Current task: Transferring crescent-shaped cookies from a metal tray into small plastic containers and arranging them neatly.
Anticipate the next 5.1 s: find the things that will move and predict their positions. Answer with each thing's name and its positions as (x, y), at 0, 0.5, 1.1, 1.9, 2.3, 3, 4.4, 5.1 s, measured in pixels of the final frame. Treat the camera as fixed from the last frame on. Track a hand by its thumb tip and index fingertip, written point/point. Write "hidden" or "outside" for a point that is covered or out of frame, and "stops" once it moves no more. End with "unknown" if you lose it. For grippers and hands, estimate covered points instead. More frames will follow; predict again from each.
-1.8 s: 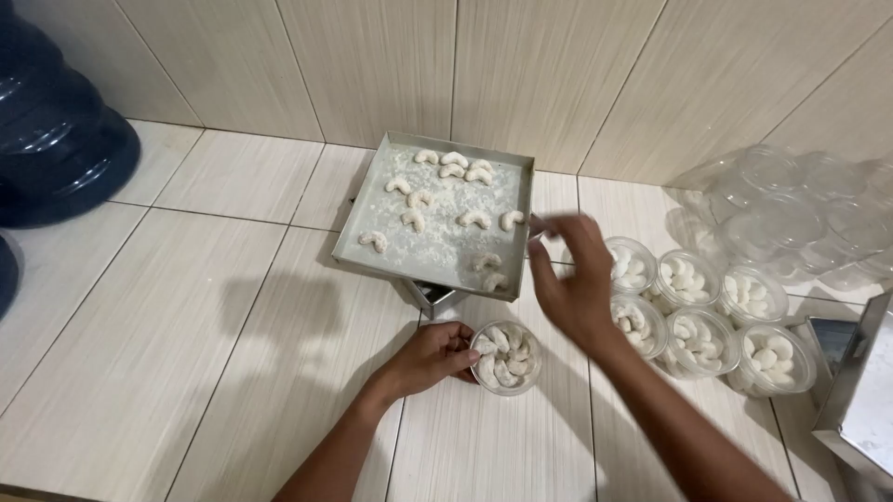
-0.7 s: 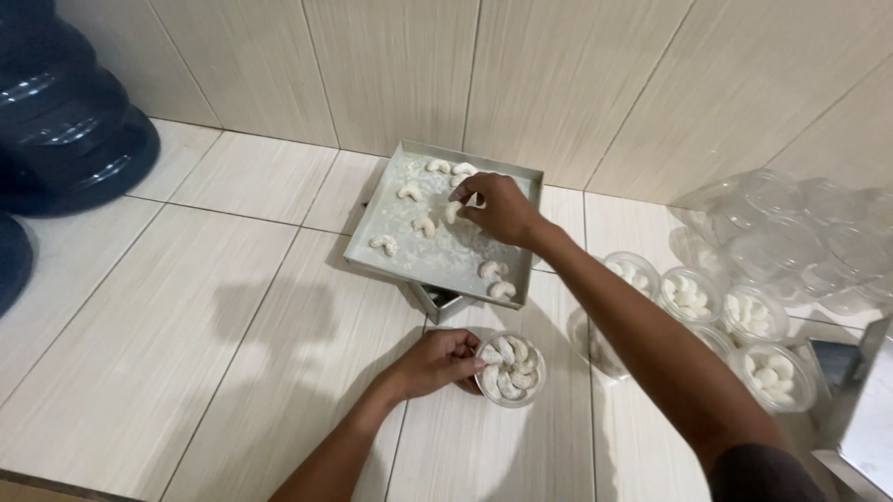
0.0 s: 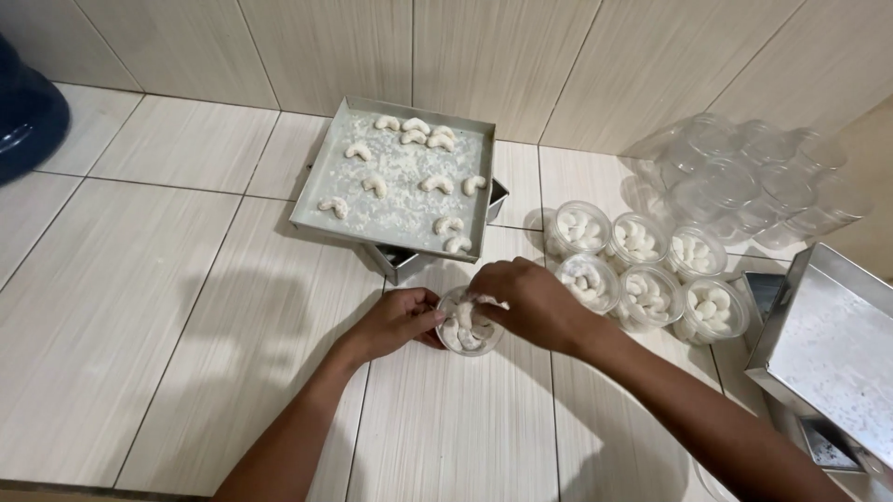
white crescent cookie: (465, 312) (459, 328) (460, 329) (463, 323) (465, 320) (460, 330) hidden hidden
right hand: (476, 311)/(470, 300) (470, 317)/(465, 315) (470, 316)/(467, 317) (480, 320)/(473, 317) (483, 317)/(480, 315) (465, 321)/(456, 320) (475, 303)/(468, 300) (491, 179)/(481, 165)

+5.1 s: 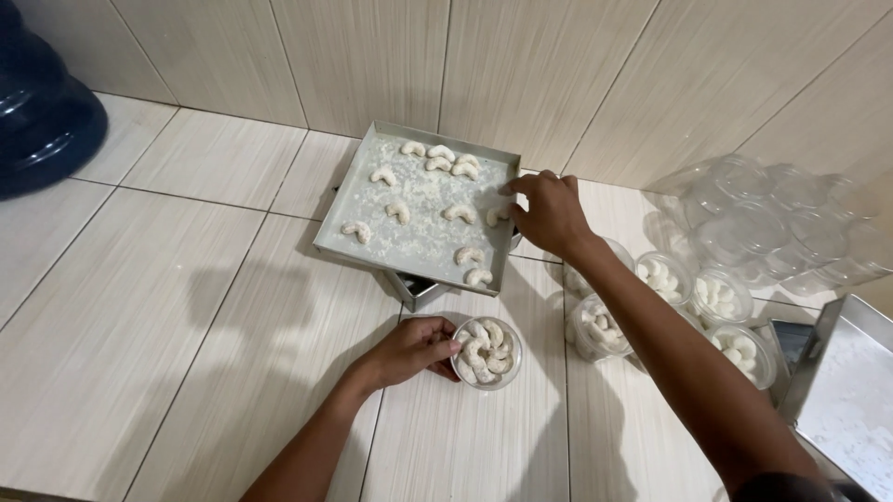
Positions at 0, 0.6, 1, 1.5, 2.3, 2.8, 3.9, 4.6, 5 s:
white crescent cookie: (398, 212) (398, 212) (402, 214) (503, 325) (489, 359) stops
right hand: (517, 209)/(507, 194) (431, 207)/(428, 199) (414, 217)/(407, 203) (514, 331)/(506, 316) (495, 344)/(501, 347) (495, 351)/(493, 346) (499, 353)/(493, 343) (490, 366)/(489, 343) (477, 371)/(477, 336)

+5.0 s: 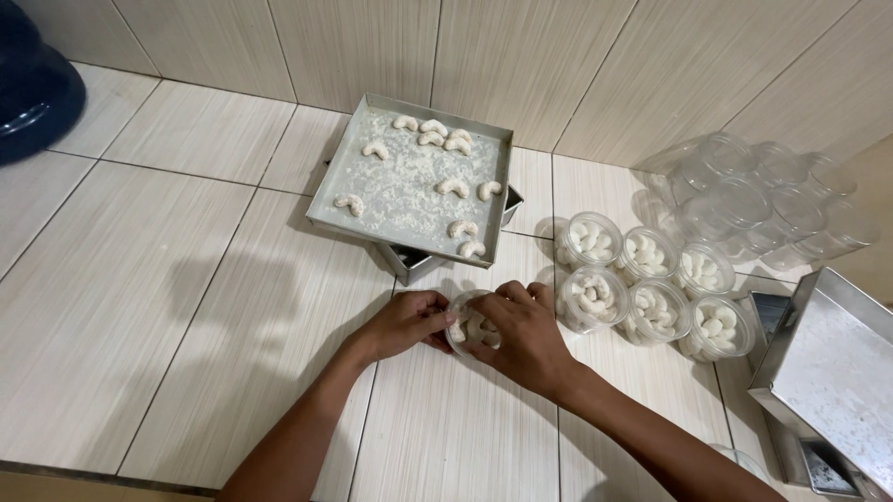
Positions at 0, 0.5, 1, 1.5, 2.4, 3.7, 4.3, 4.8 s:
clear plastic cookie container: (476, 325) (476, 325) (478, 324) (475, 324) (453, 326) stops
white crescent cookie: (349, 204) (349, 204) (349, 204) (349, 204) (349, 204) (345, 204) (469, 285) (466, 329)
left hand: (461, 313)/(457, 322) (463, 313)/(459, 322) (463, 317)/(457, 323) (463, 318)/(460, 322) (432, 323)/(431, 323) (432, 321)/(426, 320) (438, 316)/(435, 322) (438, 315)/(437, 323)
right hand: (468, 344)/(468, 309) (472, 343)/(469, 310) (503, 316)/(494, 300) (502, 323)/(492, 312) (447, 133)/(442, 130) (353, 216)/(360, 202) (475, 292)/(467, 275) (473, 319)/(473, 325)

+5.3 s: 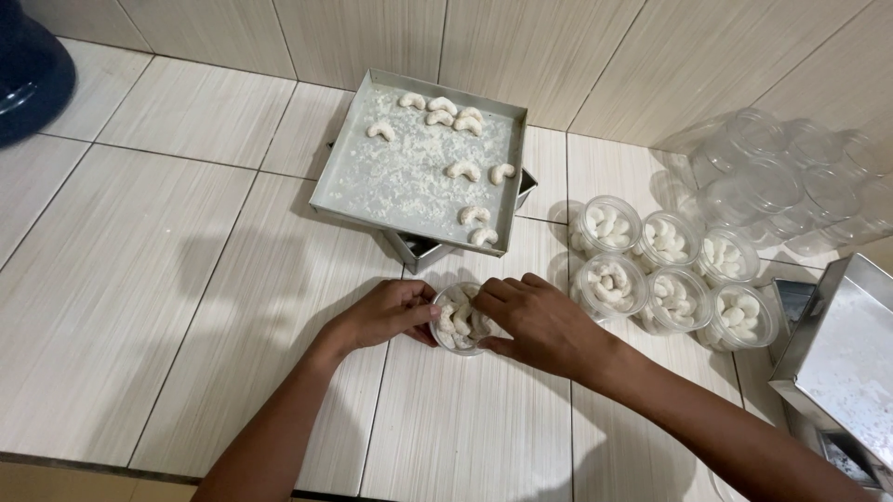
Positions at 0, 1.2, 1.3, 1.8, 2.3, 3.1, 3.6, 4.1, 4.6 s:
clear plastic cookie container: (465, 319) (462, 318) (462, 318) (460, 319) (460, 319) (462, 320) (507, 335) (522, 316) (519, 325)
left hand: (449, 307)/(446, 315) (446, 308)/(440, 318) (445, 308)/(440, 317) (446, 309)/(441, 318) (445, 308)/(441, 318) (448, 310)/(447, 316) (499, 318)/(496, 302) (506, 305)/(496, 307) (504, 297)/(508, 304)
right hand: (482, 342)/(479, 313) (482, 170)/(467, 146) (474, 154)/(477, 155) (465, 182)/(473, 159) (452, 159)/(477, 169) (551, 272)/(563, 224) (533, 306)/(524, 261) (537, 264)/(528, 234) (563, 306)/(598, 263)

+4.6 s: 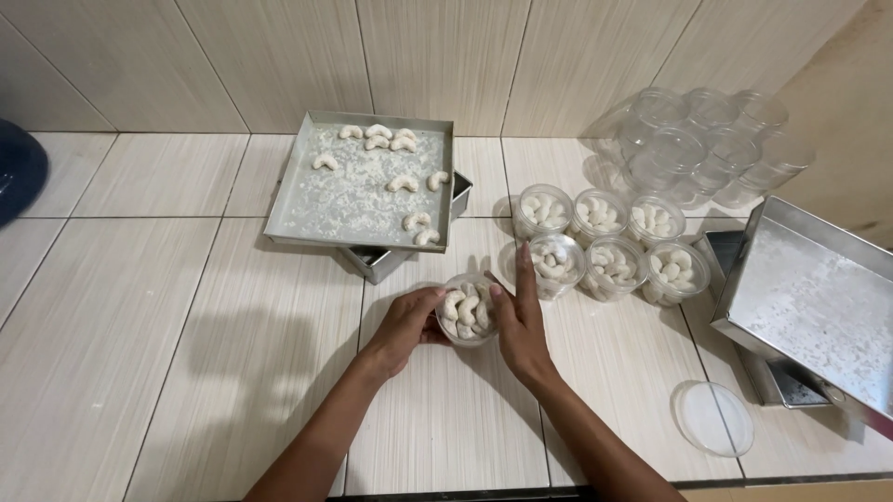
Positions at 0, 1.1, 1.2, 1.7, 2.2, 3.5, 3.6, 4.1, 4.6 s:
clear round plastic lid: (713, 417) (713, 417) (713, 417) (713, 417) (707, 412) (461, 314) (461, 316) (457, 307) (465, 321)
left hand: (449, 285)/(459, 294) (433, 285)/(475, 303) (439, 280)/(486, 302) (436, 272)/(476, 275) (430, 271)/(480, 285) (437, 274)/(478, 287) stops
right hand: (501, 285)/(530, 242) (503, 289)/(525, 246) (500, 286)/(520, 243) (633, 378)/(689, 347) (670, 413)/(746, 373) (455, 347)/(423, 288) (454, 347)/(421, 293) (436, 337)/(431, 273) (464, 365)/(421, 294)

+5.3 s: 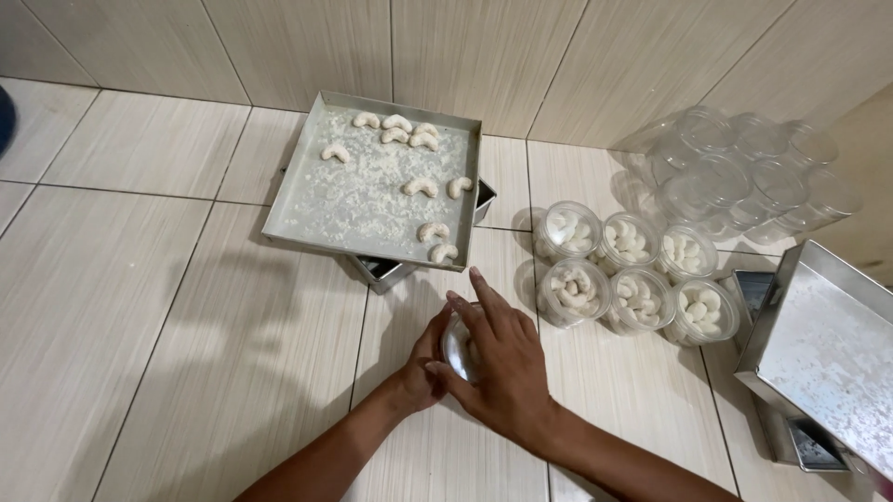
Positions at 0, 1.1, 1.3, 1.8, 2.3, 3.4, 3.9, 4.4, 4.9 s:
clear round plastic lid: (470, 347) (464, 347) (466, 354) (472, 368) stops
right hand: (427, 363)/(452, 297) (432, 375)/(446, 303) (436, 402)/(431, 308) (456, 416)/(417, 375) (437, 411)/(424, 327) (449, 424)/(416, 352) (450, 406)/(415, 360) (455, 425)/(418, 354) (456, 417)/(417, 372)

